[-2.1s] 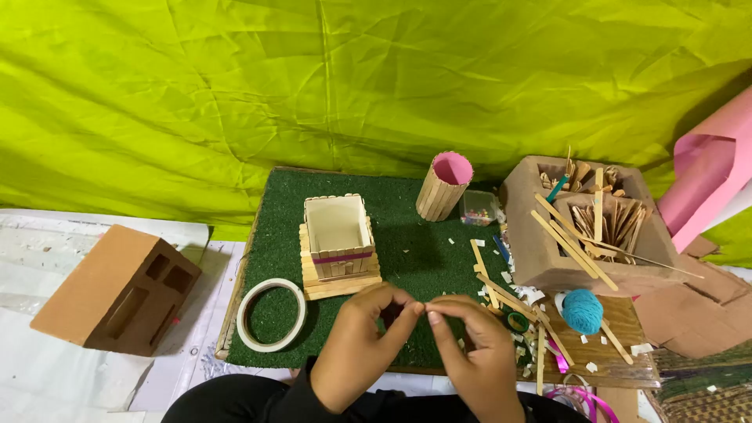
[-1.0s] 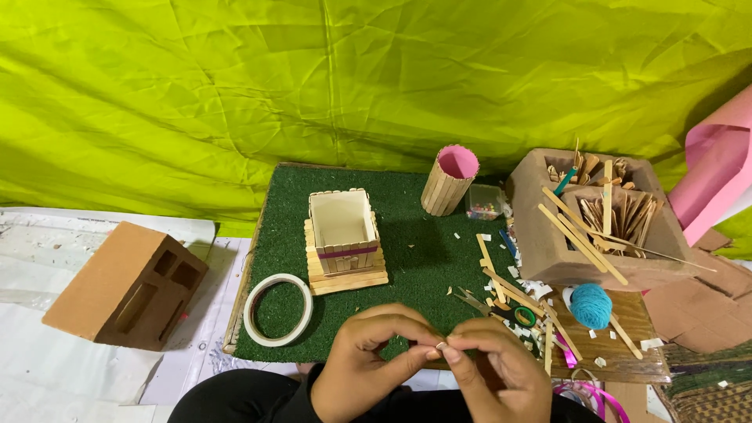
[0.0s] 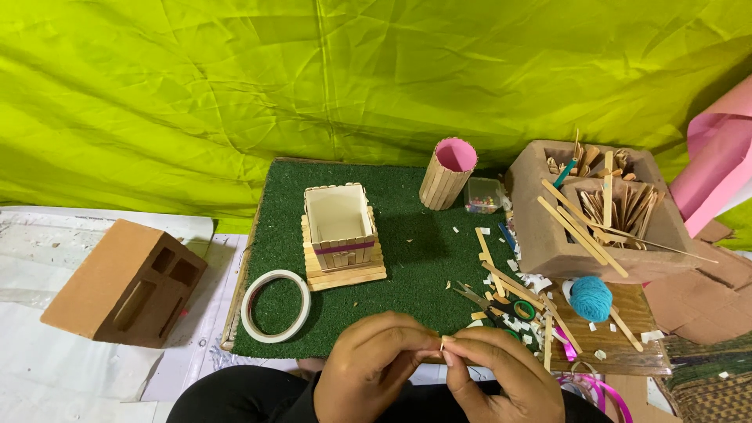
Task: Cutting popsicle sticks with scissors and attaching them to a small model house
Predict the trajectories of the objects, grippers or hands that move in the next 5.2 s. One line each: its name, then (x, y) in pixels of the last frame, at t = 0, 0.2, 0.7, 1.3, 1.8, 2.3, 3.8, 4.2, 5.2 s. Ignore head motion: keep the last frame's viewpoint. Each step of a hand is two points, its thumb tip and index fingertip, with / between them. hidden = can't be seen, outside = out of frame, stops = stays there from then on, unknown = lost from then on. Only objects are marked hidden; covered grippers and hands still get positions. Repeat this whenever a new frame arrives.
small wooden stick piece: (445, 341) (447, 341) (449, 344) (445, 359) (447, 365) (447, 366) (448, 368) stops
left hand: (431, 354)/(433, 345) (431, 359)/(436, 348) (435, 360)/(439, 352) (436, 367)/(434, 367) (436, 372)/(435, 374) (436, 374)/(433, 377) (436, 379)/(431, 382) stops
right hand: (446, 361)/(449, 345) (450, 361)/(451, 344) (452, 365)/(452, 346) (454, 372)/(451, 363) (455, 382)/(453, 372) (451, 381)/(454, 373) (449, 383)/(453, 378) stops

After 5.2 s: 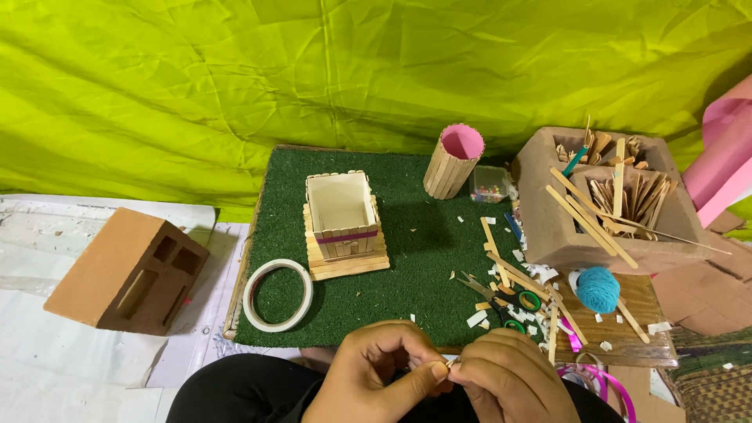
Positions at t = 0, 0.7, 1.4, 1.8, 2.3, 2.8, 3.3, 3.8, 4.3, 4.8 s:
small wooden stick piece: (450, 364) (450, 366) (452, 366) (453, 369) (453, 374) (452, 364) (449, 354) (441, 344) (431, 326) (429, 324)
left hand: (436, 374)/(432, 377) (438, 375)/(433, 378) (440, 375)/(436, 376) (441, 381)/(434, 384) (440, 388)/(434, 386) (440, 374)/(438, 369) (436, 365)/(431, 365) (425, 346)/(428, 348) (421, 332)/(421, 338) (417, 334)/(418, 334)
right hand: (450, 375)/(458, 371) (452, 374)/(459, 371) (454, 376)/(461, 373) (454, 383)/(463, 375) (458, 374)/(465, 375) (452, 366)/(465, 368) (452, 362)/(460, 357) (452, 365)/(461, 369) (436, 371)/(483, 381) (432, 346)/(436, 330)

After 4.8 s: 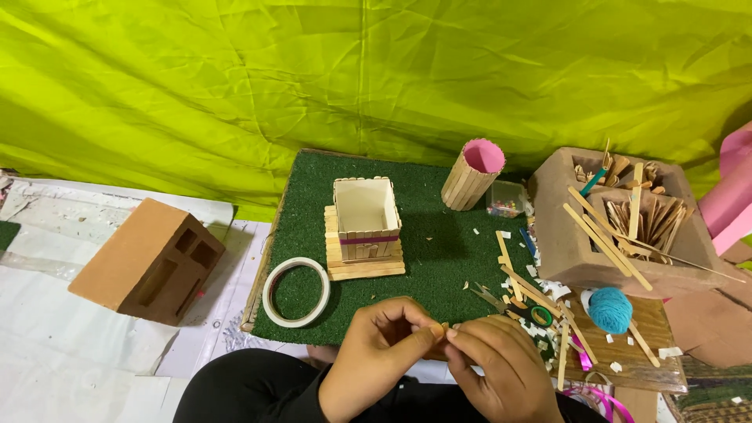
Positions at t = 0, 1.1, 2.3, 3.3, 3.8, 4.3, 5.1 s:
small wooden stick piece: (445, 328) (361, 263) (399, 294) (396, 279) (403, 275) stops
popsicle stick house with pink ribbon: (367, 227) (364, 223) (401, 266) (398, 258) stops
left hand: (433, 337)/(435, 337) (346, 264)/(315, 203) (380, 278)/(375, 223) (382, 284)/(369, 218) stops
right hand: (447, 349)/(453, 334) (367, 267)/(367, 260) (409, 303)/(408, 293) (405, 300)/(401, 280) (410, 293)/(410, 277) (408, 290)/(410, 276) (406, 287)/(411, 275)

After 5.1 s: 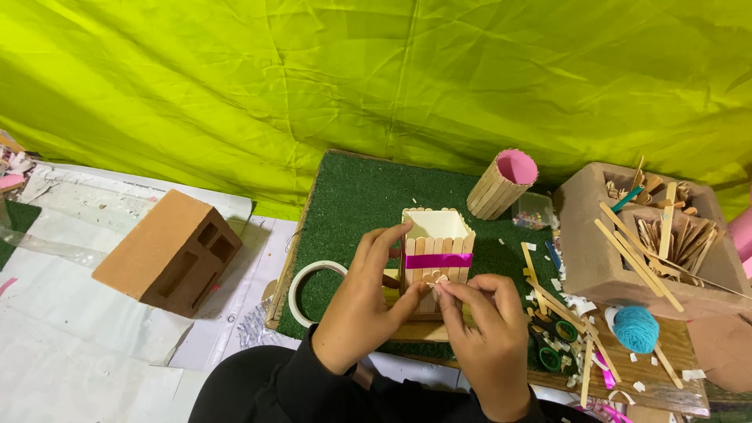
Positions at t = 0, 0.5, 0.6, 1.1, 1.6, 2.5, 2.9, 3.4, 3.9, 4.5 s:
popsicle stick house with pink ribbon: (435, 266) (432, 263) (434, 264) (446, 250) (429, 235) (422, 231) stops
left hand: (419, 290)/(409, 223) (417, 286)/(407, 222) (419, 288)/(408, 224) (409, 291)/(420, 248) (404, 266)/(408, 221) (419, 257)/(433, 225) (418, 262)/(421, 232) (415, 273)/(411, 275) (448, 309)/(457, 308) (462, 316)/(476, 310)
right hand: (441, 295)/(448, 284) (436, 297)/(452, 282) (435, 296)/(453, 284) (445, 301)/(507, 273) (468, 289)/(482, 259) (701, 359)/(699, 343) (659, 370)/(657, 356) (617, 371)/(616, 364) (617, 374)/(627, 370) (686, 383)/(694, 371)

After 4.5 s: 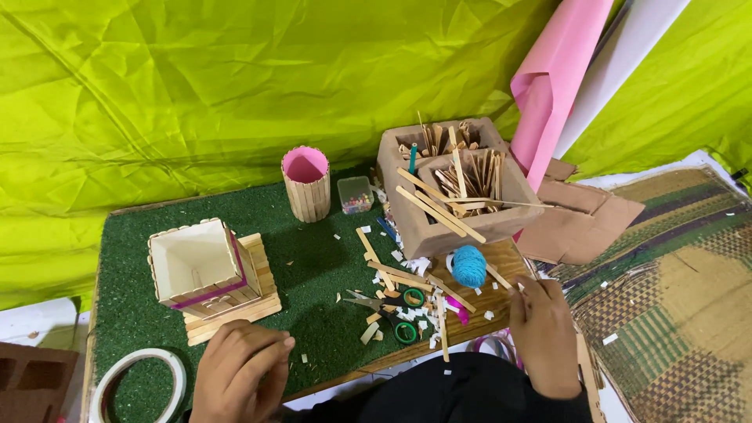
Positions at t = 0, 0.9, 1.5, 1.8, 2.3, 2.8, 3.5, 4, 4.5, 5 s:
popsicle stick: (499, 277) (503, 281) (303, 346) (285, 341) (278, 339) (291, 357) (300, 372) (302, 373) (307, 371) (307, 362)
green-handled scissors: (387, 308) (387, 308) (387, 308) (394, 308) (405, 302) (344, 378) (327, 400) (343, 392) (344, 392) (350, 383)
left hand: (286, 349)/(287, 342) (272, 362)/(271, 338) (293, 368)/(298, 363) (275, 366)/(279, 355) (272, 358)/(288, 340) (290, 377)/(294, 359) (303, 389)/(296, 377) (306, 391)/(299, 382) (305, 394)/(304, 384) (304, 380)/(302, 379)
right hand: (514, 296)/(517, 281) (514, 304)/(517, 297) (424, 335)/(410, 302) (415, 333)/(407, 288) (426, 323)/(409, 290) (347, 422)/(338, 362) outside/(323, 390) outside/(339, 384) outside/(346, 386) (373, 407)/(354, 374)

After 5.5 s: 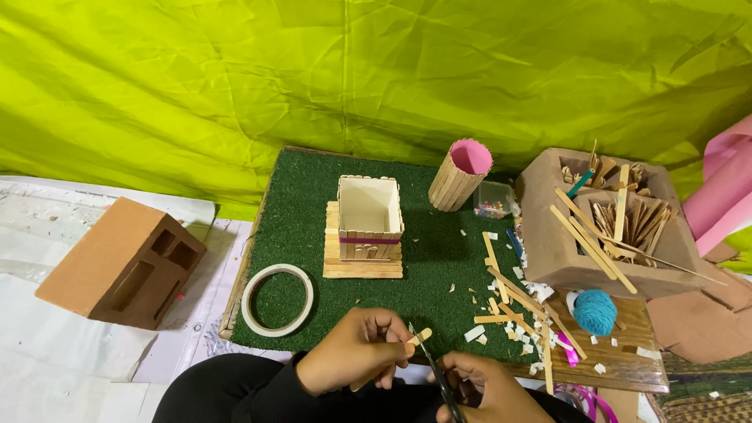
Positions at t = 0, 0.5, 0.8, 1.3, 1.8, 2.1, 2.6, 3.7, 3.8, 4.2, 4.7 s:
popsicle stick: (417, 338) (411, 329) (412, 333) (412, 350) (412, 348) (410, 343) (414, 353) (410, 342) (410, 342) (379, 304) (402, 336)
green-handled scissors: (437, 371) (433, 368) (428, 370) (421, 379) (421, 380) (421, 376) (421, 383) (425, 376) (425, 378) (435, 377) (432, 386)
left hand: (407, 353)/(404, 355) (401, 341)/(401, 341) (401, 342)/(399, 343) (398, 360)/(396, 360) (404, 355)/(397, 360) (401, 351)/(397, 354) (403, 361)/(399, 361) (399, 350)/(397, 352) (401, 350)/(398, 353) (397, 330)/(401, 313) (422, 359)/(425, 357)
right hand: (436, 417)/(434, 385) (426, 396)/(428, 388) (422, 406)/(423, 396) outside/(411, 394) (408, 410)/(410, 397) (409, 403)/(410, 398) (402, 422)/(411, 402) (408, 400)/(414, 406) (404, 407)/(411, 407) (444, 384)/(407, 399) (428, 419)/(401, 385)

